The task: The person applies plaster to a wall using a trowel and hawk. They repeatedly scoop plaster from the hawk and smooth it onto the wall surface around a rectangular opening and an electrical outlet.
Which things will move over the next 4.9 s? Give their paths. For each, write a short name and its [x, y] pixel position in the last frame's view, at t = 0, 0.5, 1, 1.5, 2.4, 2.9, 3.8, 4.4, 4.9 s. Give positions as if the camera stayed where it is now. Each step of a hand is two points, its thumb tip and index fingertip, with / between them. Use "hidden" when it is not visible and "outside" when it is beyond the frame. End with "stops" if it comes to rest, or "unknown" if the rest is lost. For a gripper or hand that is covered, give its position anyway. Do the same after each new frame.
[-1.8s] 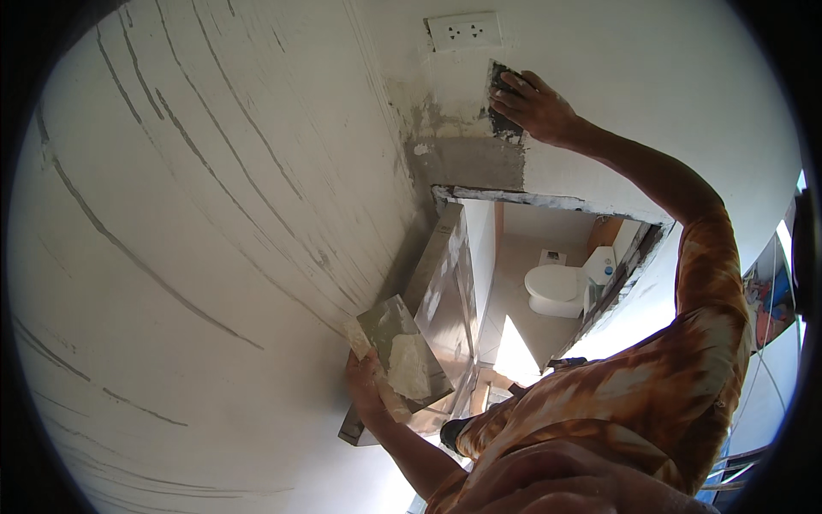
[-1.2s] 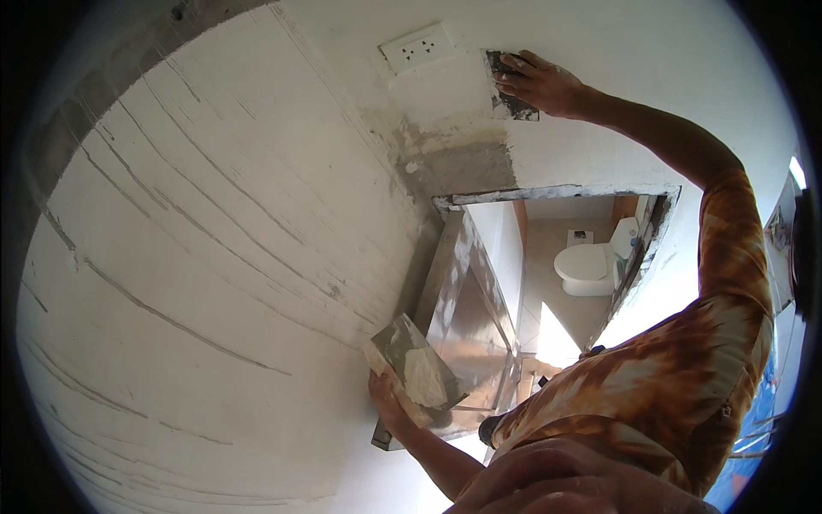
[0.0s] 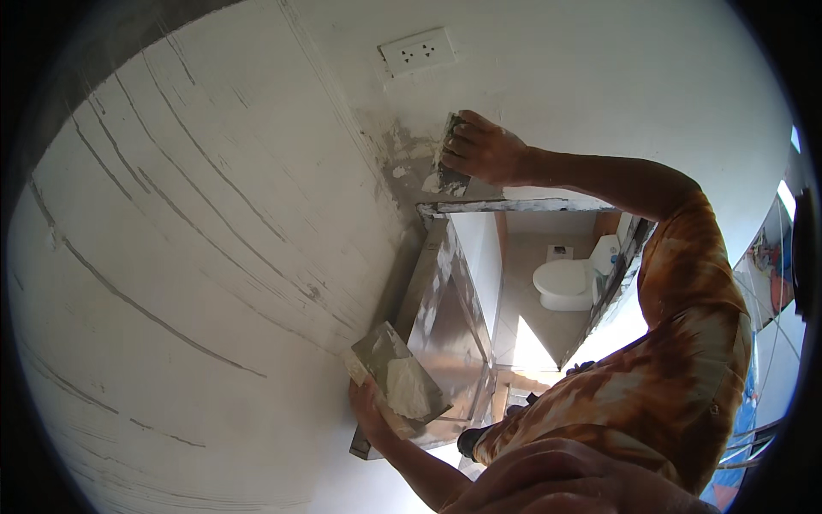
small metal plastering blade: [451, 153] [525, 66] [539, 53] [455, 282] [466, 303] [493, 59] [501, 34] [418, 126] [494, 90]
left hand: [367, 377]/[366, 361] [371, 374]/[369, 359] [369, 374]/[366, 360] [383, 369]/[382, 354] [377, 370]/[373, 358] stops
right hand: [475, 154]/[457, 146] [545, 80]/[538, 65] [555, 68]/[551, 52] [450, 266]/[444, 265] [463, 286]/[454, 289] [509, 68]/[487, 70] [508, 47]/[481, 28] [436, 145]/[415, 140] [508, 107]/[487, 98]

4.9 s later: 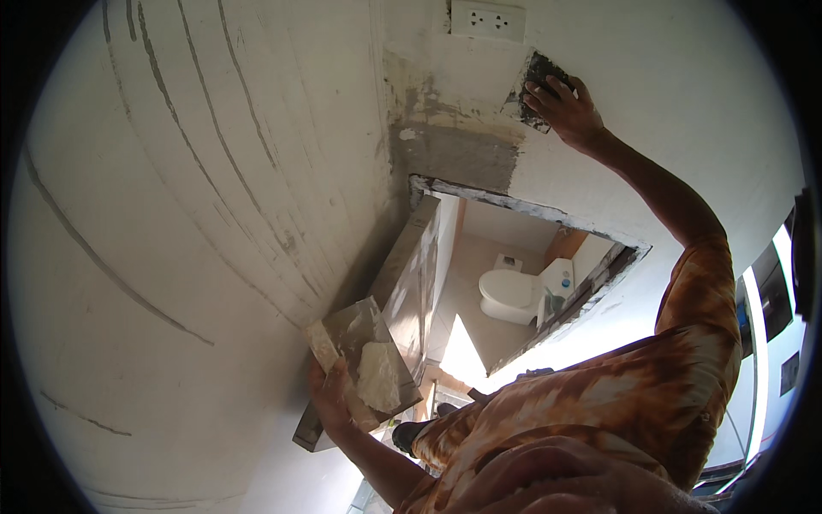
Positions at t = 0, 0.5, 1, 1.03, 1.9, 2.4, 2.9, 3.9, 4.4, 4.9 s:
small metal plastering blade: [538, 90] [471, 117] [389, 28] [390, 29] [426, 14] [409, 14] [428, 25] [413, 90] [402, 31] [437, 41]
left hand: [340, 360]/[333, 344] [321, 358]/[315, 341] [325, 354]/[320, 337] [325, 352]/[321, 335] [325, 355]/[317, 336] [328, 357]/[322, 339] [327, 357]/[322, 337] [333, 351]/[328, 333] stops
right hand: [545, 111]/[529, 94] [488, 131]/[473, 108] [414, 51]/[405, 24] [413, 53]/[405, 22] [395, 12]/outside [376, 16]/outside [400, 23]/outside [415, 105]/[401, 101] [419, 46]/[395, 38] [442, 64]/[428, 52]

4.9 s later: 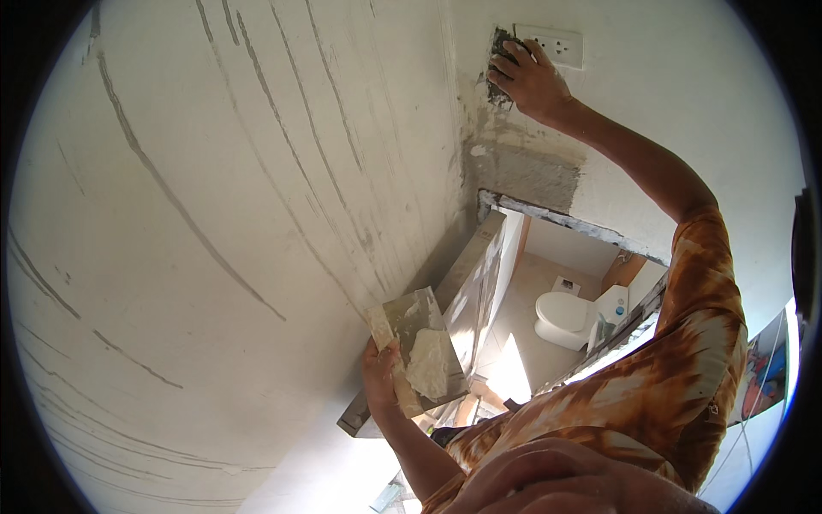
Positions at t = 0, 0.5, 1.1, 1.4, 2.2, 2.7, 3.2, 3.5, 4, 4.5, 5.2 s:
small metal plastering blade: [503, 64] [494, 94] [482, 96] [565, 109] [513, 324] [547, 281] [574, 162] [552, 100] [557, 84] [553, 139] [545, 160]
wide metal hawk with plaster: [417, 351] [415, 352] [415, 353] [415, 355] [448, 313] [471, 309] [415, 344] [424, 356] stops
left hand: [392, 343]/[392, 328] [389, 342]/[387, 326] [389, 343]/[386, 329] [388, 347]/[385, 331] [424, 306]/[439, 292] [430, 287]/[442, 285] [383, 328]/[388, 319] [401, 344]/[399, 328] [405, 345]/[401, 327] stops
right hand: [509, 86]/[496, 74] [501, 114]/[488, 97] [493, 112]/[480, 99] [569, 125]/[556, 110] [514, 333]/[505, 319] [575, 265]/[544, 283] [583, 187]/[574, 162] [550, 116]/[527, 96] [560, 99]/[531, 82] [550, 149]/[527, 135] [549, 171]/[528, 162]

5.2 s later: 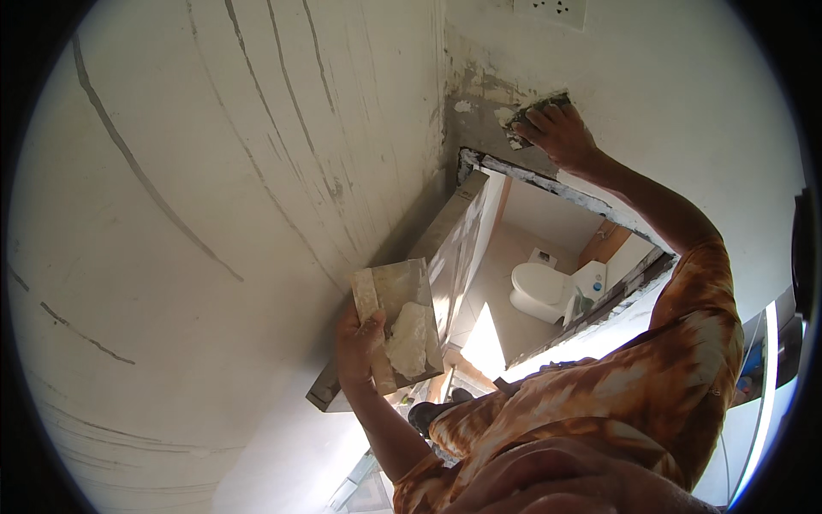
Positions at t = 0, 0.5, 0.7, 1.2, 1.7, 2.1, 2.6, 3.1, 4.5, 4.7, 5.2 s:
small metal plastering blade: [534, 121] [556, 64] [596, 81] [567, 196] [562, 154] [634, 54] [547, 128] [510, 141] [490, 179] [492, 193] [492, 176]
wide metal hawk with plaster: [397, 324] [397, 326] [395, 326] [394, 312] [375, 328] [370, 335] [371, 335] [376, 331] [370, 332] [375, 330] [377, 330]
left hand: [380, 313]/[377, 295] [376, 314]/[372, 297] [375, 314]/[371, 295] [359, 302]/[366, 291] [350, 311]/[362, 302] [332, 320]/[343, 308] [338, 322]/[344, 304] [338, 318]/[342, 301] [336, 318]/[341, 301] [339, 318]/[349, 297] [343, 319]/[349, 299]
right hand: [538, 133]/[516, 121] [572, 82]/[549, 67] [613, 100]/[592, 82] [578, 208]/[570, 197] [580, 181]/[581, 151] [634, 76]/[627, 47] [547, 153]/[537, 132] [523, 163]/[516, 151] [469, 148]/[459, 124] [473, 170]/[472, 160] [472, 146]/[458, 123]

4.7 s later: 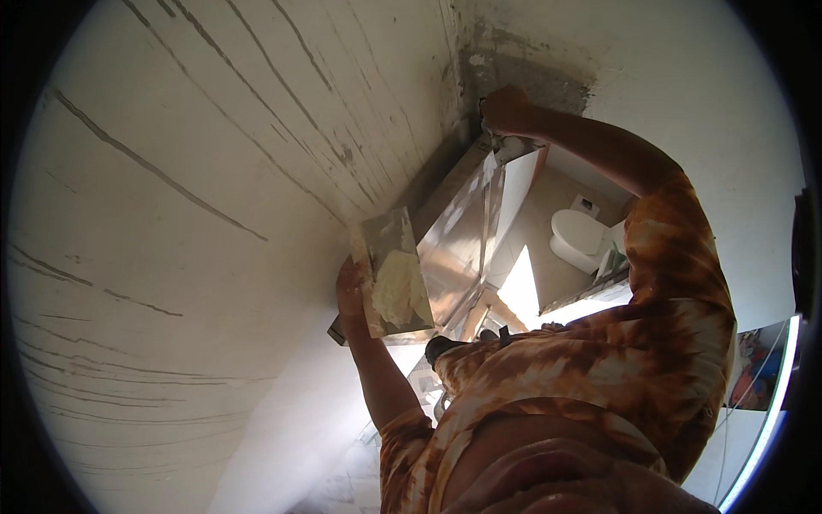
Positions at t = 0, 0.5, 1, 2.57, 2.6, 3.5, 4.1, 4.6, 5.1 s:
small metal plastering blade: [514, 144] [513, 127] [509, 118] [526, 129] [528, 126] [560, 218] [543, 238] [503, 273] [516, 253]
wide metal hawk with plaster: [392, 274] [393, 273] [391, 274] [391, 279] [391, 276] [442, 220] [446, 243] [443, 272] [415, 259]
left hand: [358, 263]/[370, 243] [361, 264]/[370, 244] [361, 262]/[367, 243] [360, 267]/[366, 249] [361, 266]/[368, 249] [398, 215]/[407, 204] [416, 214]/[422, 213] [432, 235]/[434, 238] [390, 236]/[400, 234]
right hand: [494, 120]/[494, 110] [492, 97]/[478, 74] [489, 89]/[477, 65] [505, 114]/[494, 86] [505, 115]/[497, 88] [572, 224]/[558, 221] [550, 250]/[535, 243] [527, 262]/[501, 275] [525, 244]/[505, 246]

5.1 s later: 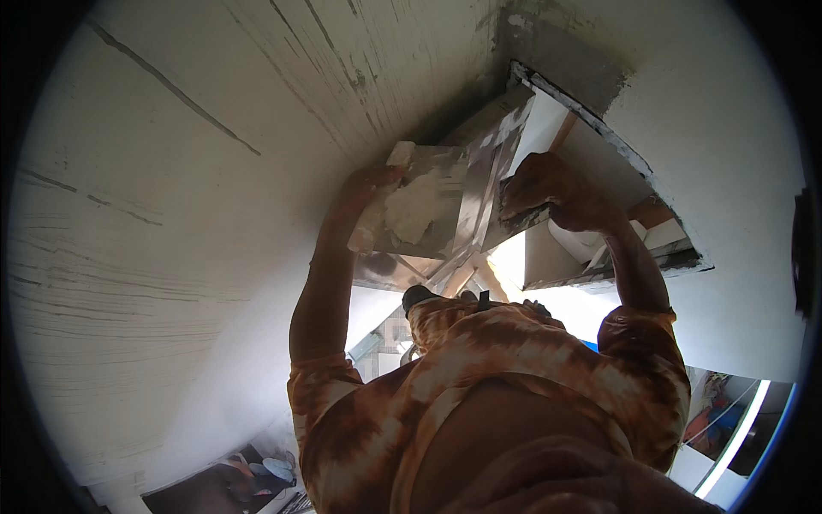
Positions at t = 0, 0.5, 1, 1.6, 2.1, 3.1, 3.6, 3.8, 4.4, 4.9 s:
small metal plastering blade: [516, 217] outside outside outside [654, 74] [639, 68] outside [646, 42] outside [677, 74]
wide metal hawk with plaster: [411, 202] [388, 215] stops
left hand: [390, 173]/[400, 174] [373, 197]/[376, 181] [370, 196]/[373, 181] [375, 197]/[378, 182] [380, 201]/[381, 189] [379, 202]/[380, 190] [375, 201]/[376, 187] stops
right hand: [527, 210]/[506, 207] [555, 9]/outside outside outside [651, 84]/[636, 58] [643, 85]/[626, 57] [582, 8]/outside [656, 64]/[636, 34] [551, 10]/outside [681, 99]/[669, 64]

